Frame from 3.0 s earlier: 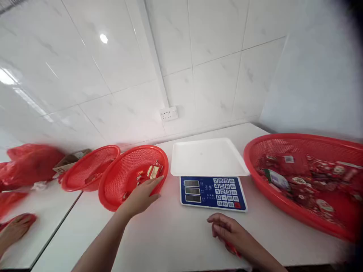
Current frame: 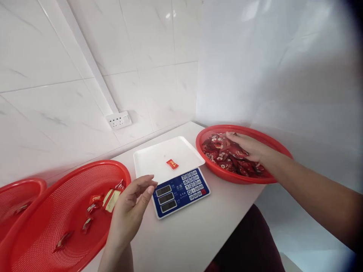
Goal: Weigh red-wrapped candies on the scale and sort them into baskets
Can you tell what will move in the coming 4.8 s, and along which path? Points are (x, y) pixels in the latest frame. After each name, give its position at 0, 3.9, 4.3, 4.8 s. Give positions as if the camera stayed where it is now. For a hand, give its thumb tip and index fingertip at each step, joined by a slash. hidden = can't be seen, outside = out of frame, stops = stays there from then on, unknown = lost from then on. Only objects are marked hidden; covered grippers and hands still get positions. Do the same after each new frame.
red packet with yellow lettering: hidden (239, 136) (175, 160) (170, 168)
left hand: (152, 186)/(151, 178) (148, 190)/(148, 179) (142, 192)/(144, 180) (137, 193)/(139, 180)

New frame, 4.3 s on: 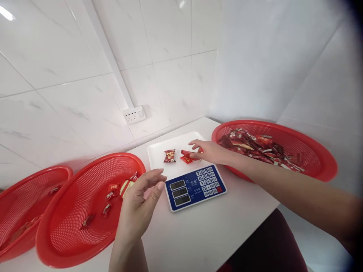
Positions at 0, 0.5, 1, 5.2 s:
red packet with yellow lettering: (190, 154) (185, 162) (185, 167) (187, 160)
right hand: (189, 154)/(188, 145) (170, 153)/(171, 149) (166, 158)/(162, 153) (216, 242)/(211, 243)

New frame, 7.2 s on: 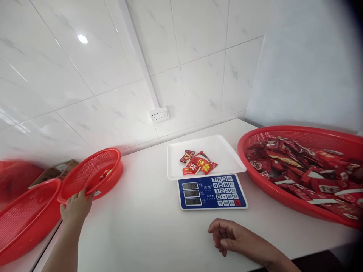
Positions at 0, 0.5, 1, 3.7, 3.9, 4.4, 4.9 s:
red plastic basket: (26, 219) (26, 219) (26, 219) (26, 219) (26, 219) (26, 219) (72, 230)
right hand: (219, 243)/(209, 235) (220, 244)/(209, 234) (220, 245)/(209, 235) (281, 162)/(279, 152) (286, 152)/(284, 155) unknown

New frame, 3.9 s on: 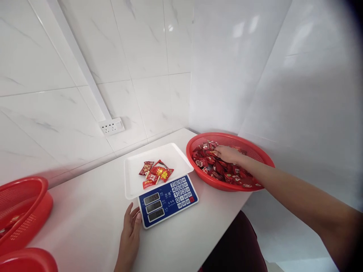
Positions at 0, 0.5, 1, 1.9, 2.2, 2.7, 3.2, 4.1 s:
red plastic basket: (27, 262) (27, 262) outside outside outside outside stops
small orange-red candy: (148, 184) (148, 184) (148, 184) (148, 184) (148, 184) (148, 184) (148, 184) (127, 191)
dark red patterned candy packet: (146, 168) (146, 168) (146, 168) (146, 168) (146, 168) (147, 175) (139, 160) outside
red packet with yellow lettering: (162, 172) (162, 172) (162, 172) (157, 166) (133, 202) outside stops

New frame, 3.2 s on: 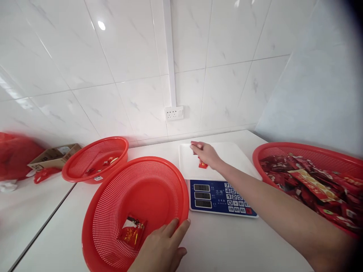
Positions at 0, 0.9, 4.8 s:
red plastic basket: (136, 214) (138, 212) (144, 165)
small orange-red candy: (202, 165) (187, 168) hidden
dark red patterned candy packet: (197, 146) (119, 185) (119, 185)
left hand: (177, 249)/(187, 221) (180, 244)/(189, 217) (204, 194)/(206, 187)
right hand: (190, 146)/(189, 147) (191, 171)/(181, 166) unknown

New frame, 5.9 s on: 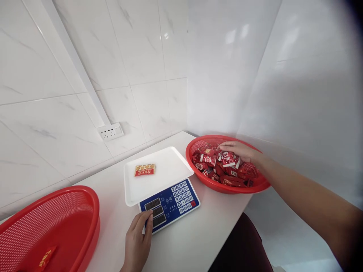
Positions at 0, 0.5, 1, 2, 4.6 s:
red and white candy packet: hidden hidden (180, 162) (145, 180) (145, 180)
bunch of red packets with white labels: (227, 158) (220, 156) (182, 159) (179, 162) hidden
right hand: (217, 148)/(218, 148) (214, 147)/(216, 149) (173, 149)/(174, 152) (172, 153)/(173, 156) (216, 161)/(218, 164)

